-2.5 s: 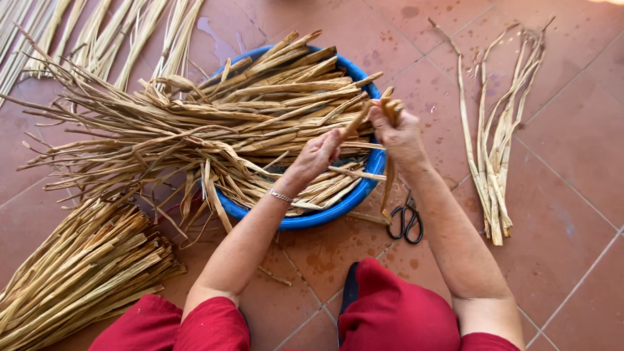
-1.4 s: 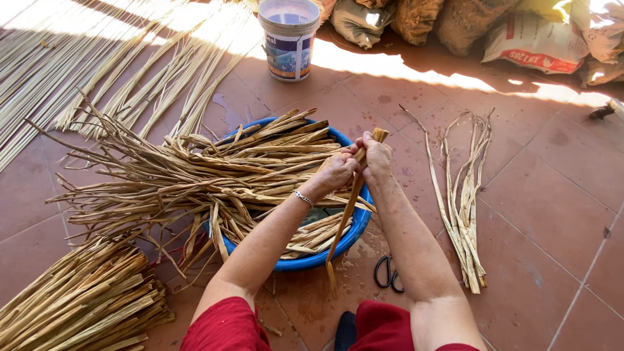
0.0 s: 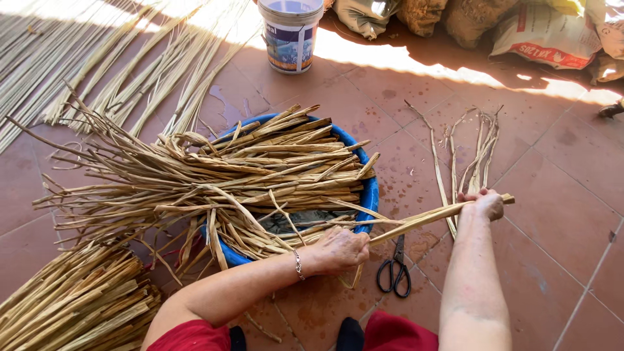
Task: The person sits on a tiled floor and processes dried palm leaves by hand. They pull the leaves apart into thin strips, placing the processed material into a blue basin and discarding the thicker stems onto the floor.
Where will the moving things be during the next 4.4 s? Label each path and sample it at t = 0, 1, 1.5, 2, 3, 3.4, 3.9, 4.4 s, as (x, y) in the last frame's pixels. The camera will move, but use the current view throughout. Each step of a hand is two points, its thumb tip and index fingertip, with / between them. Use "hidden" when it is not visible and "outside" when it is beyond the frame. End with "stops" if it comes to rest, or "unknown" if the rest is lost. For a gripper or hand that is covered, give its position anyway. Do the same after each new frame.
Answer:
bundle of dried leaf strips: (439, 214) (480, 177) (457, 155) (358, 177) (371, 162) (406, 186) (448, 214) (469, 223)
left hand: (364, 244)/(358, 245) (288, 207)/(294, 199) (312, 227)/(315, 224) (334, 153)/(341, 148) (363, 171)/(357, 168) (377, 216)/(368, 214) (339, 239)/(333, 238) (286, 218)/(281, 220)
right hand: (494, 189)/(491, 189) (581, 191)/(567, 192) (531, 145)/(515, 140) (348, 132)/(341, 129) (385, 138)/(381, 142) (453, 161)/(449, 159) (521, 197)/(517, 194) (557, 212)/(549, 213)

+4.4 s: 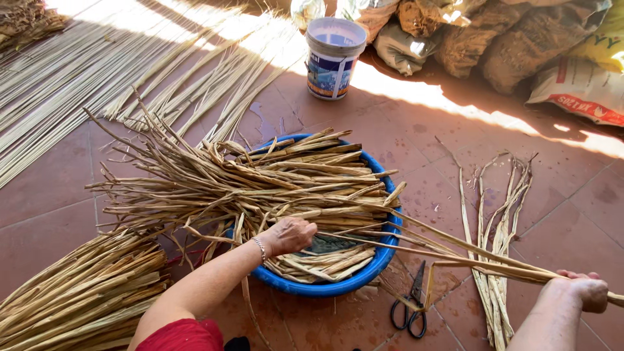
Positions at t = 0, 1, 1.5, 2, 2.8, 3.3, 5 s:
bundle of dried leaf strips: (502, 267) (494, 223) (489, 198) (401, 211) (410, 210) (455, 233) (499, 206)
left hand: (313, 233)/(308, 235) (325, 241)/(328, 237) (336, 248)/(336, 246) (367, 188)/(373, 196) (390, 211)/(385, 216) (384, 241)/(380, 241) (342, 248)/(341, 248)

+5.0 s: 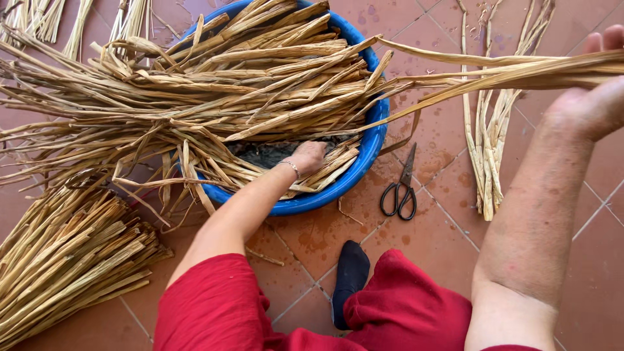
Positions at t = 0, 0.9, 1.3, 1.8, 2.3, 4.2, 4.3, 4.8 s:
bundle of dried leaf strips: (517, 74) (392, 116) (376, 105) (368, 111) (434, 102) (512, 80) (515, 81) (397, 116)
left hand: (326, 151)/(325, 151) (331, 80)/(338, 85) (351, 72)/(357, 79) (370, 77)/(368, 77) (372, 136)/(366, 138) (326, 148)/(325, 144) (326, 148)/(323, 148) (323, 79)/(327, 93)
right hand: outside (386, 51)/(378, 51) (371, 43)/(361, 45) (399, 38)/(391, 43) (513, 46)/(508, 47) outside outside/(623, 52) (412, 38)/(402, 42)

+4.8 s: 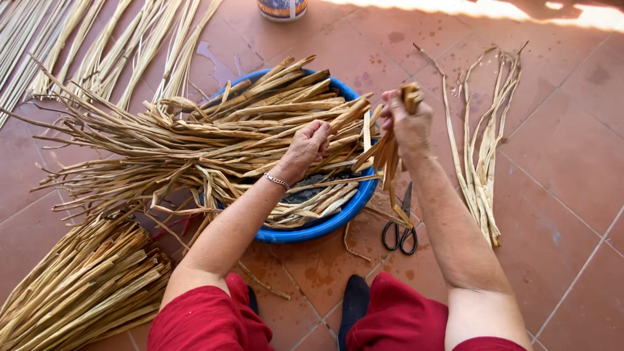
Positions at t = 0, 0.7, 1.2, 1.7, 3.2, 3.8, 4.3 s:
bundle of dried leaf strips: (389, 151) (369, 144) (364, 145) (372, 147) (450, 166) (478, 181) (496, 205)
left hand: (328, 125)/(331, 136) (341, 118)/(347, 128) (347, 116)/(353, 124) (364, 121)/(366, 138) (366, 202)/(358, 203) (345, 215)/(340, 215) (320, 225)/(315, 226)
right hand: (394, 93)/(387, 96) (364, 95)/(365, 102) (354, 100)/(354, 104) (374, 90)/(369, 97) (507, 128)/(513, 129) (544, 150)/(550, 150) (583, 185)/(590, 183)

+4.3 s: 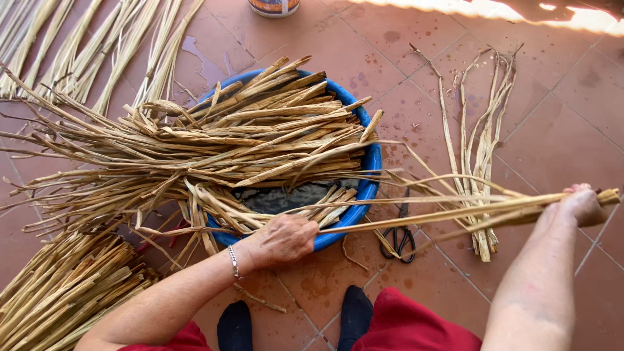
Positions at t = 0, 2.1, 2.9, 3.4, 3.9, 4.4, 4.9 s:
bundle of dried leaf strips: (492, 210) (402, 79) (283, 179) (317, 161) (348, 138) (407, 92) (447, 184)
left hand: (312, 235)/(307, 236) (283, 118)/(275, 115) (265, 194)/(272, 189) (248, 174)/(260, 172) (261, 186)/(262, 151) (346, 180)/(341, 168) (260, 202)/(260, 198)
right hand: (575, 185)/(581, 183) (506, 48)/(521, 38) (295, 199)/(294, 193) (340, 122)/(345, 111) (376, 98)/(382, 96) (510, 39)/(490, 39) (592, 170)/(560, 172)

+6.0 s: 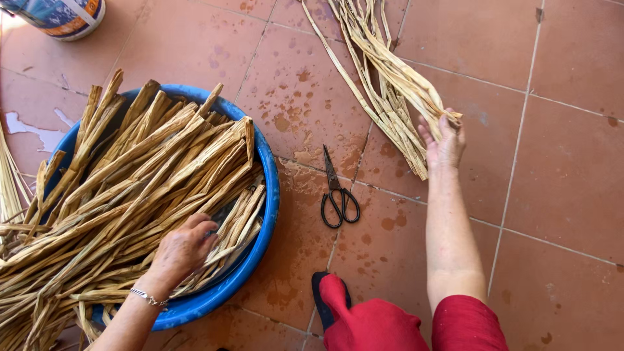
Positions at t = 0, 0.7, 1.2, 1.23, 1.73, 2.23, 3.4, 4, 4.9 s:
bundle of dried leaf strips: (390, 63) (393, 76) (372, 86) stops
single dried leaf stalk: hidden hidden hidden hidden (237, 170) (164, 143) (292, 178) (308, 184) (217, 146)
left hand: (217, 236)/(215, 229) (206, 256)/(207, 250) (233, 222)/(228, 214) (234, 217)/(228, 210) (235, 196)/(239, 193) (166, 169)/(175, 162) (184, 280)/(182, 279) (241, 205)/(243, 203) (210, 168)/(218, 167)
right hand: (440, 120)/(445, 115) (428, 141)/(433, 128) (390, 148)/(396, 139) (381, 150)/(386, 142) (244, 183)/(237, 176) (143, 100)/(138, 118) unknown

